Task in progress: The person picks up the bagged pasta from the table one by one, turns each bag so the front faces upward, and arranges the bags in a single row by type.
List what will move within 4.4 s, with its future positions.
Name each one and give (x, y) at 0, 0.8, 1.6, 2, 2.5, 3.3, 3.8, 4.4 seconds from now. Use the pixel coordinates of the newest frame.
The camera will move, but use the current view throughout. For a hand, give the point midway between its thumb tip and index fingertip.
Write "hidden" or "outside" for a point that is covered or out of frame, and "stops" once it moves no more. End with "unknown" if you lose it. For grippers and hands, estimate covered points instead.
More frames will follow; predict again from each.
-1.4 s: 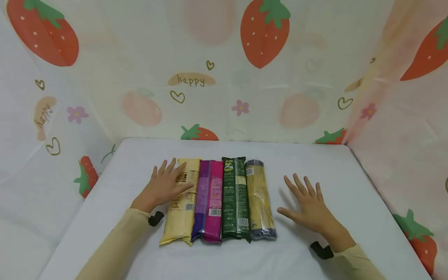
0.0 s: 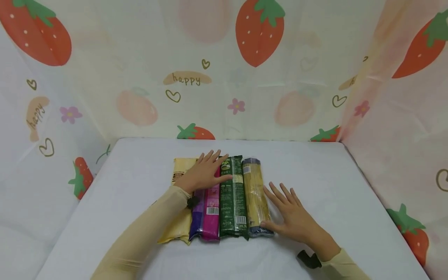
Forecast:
left hand: (227, 164) (245, 165) (248, 165) (248, 166) (248, 166) (244, 162) (238, 158) (233, 154)
right hand: (257, 201) (254, 208) (250, 211) (250, 211) (252, 212) (257, 214) (255, 209) (254, 204)

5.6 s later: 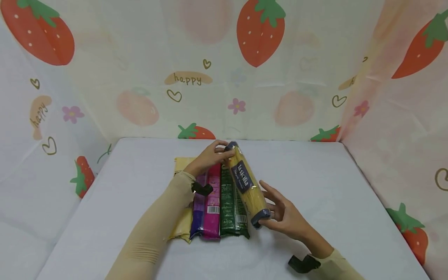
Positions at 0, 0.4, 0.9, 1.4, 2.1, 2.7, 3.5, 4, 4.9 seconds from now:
clear spaghetti bag with blue ends: (247, 184) (248, 183) (244, 186) (246, 188) (259, 180) (266, 174) (270, 173) stops
left hand: (228, 148) (226, 148) (227, 149) (232, 152) (244, 148) (250, 147) (256, 151) (253, 153) (235, 155)
right hand: (255, 197) (255, 197) (251, 201) (252, 206) (263, 197) (268, 188) (272, 184) (274, 186) (264, 187)

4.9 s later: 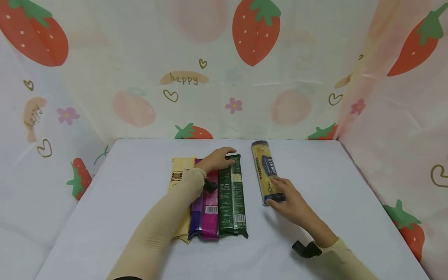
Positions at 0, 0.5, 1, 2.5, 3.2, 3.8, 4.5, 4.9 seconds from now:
green Olivoila pasta bag: (232, 195) (232, 195) (232, 195) (236, 196) (237, 193) (237, 190) (239, 184) (240, 183)
left hand: (233, 155) (228, 160) (226, 161) (228, 161) (226, 156) (220, 147) (221, 152) (221, 148)
right hand: (262, 186) (240, 200) (229, 209) (233, 210) (239, 206) (240, 203) (243, 194) (246, 190)

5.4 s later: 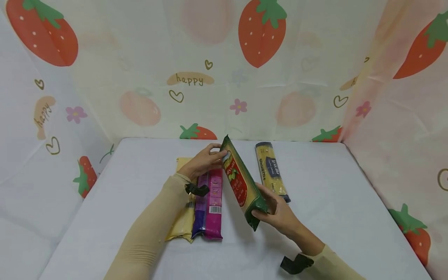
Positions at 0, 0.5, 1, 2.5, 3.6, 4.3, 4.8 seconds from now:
left hand: (222, 149) (219, 148) (223, 148) (229, 145) (229, 147) (221, 149) (214, 156)
right hand: (248, 192) (247, 195) (247, 197) (241, 187) (241, 186) (243, 186) (232, 188)

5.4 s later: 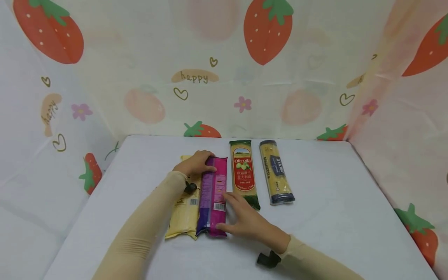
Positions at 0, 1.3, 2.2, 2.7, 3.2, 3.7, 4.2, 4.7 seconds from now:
purple and pink pasta bag: (213, 196) (212, 196) (219, 193) (224, 190) (224, 185) (226, 183) (228, 179) (225, 177)
left hand: (214, 161) (214, 164) (213, 156) (209, 148) (210, 154) (210, 151) (210, 150) (207, 148)
right hand: (217, 204) (207, 210) (217, 208) (225, 204) (227, 198) (228, 191) (234, 183) (231, 182)

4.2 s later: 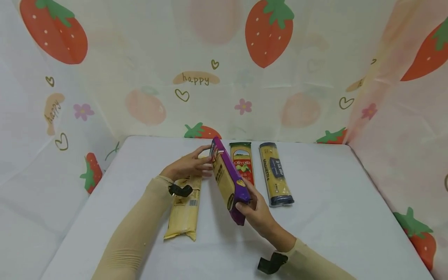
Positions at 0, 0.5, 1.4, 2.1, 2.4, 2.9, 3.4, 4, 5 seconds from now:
purple and pink pasta bag: (228, 180) (225, 178) (218, 180) (215, 173) (213, 174) stops
left hand: (211, 151) (208, 149) (206, 147) (210, 143) (210, 143) (209, 144) (207, 146) (204, 146) (193, 160)
right hand: (234, 184) (231, 183) (227, 193) (219, 185) (217, 184) (215, 184) (213, 185) (211, 191) (186, 211)

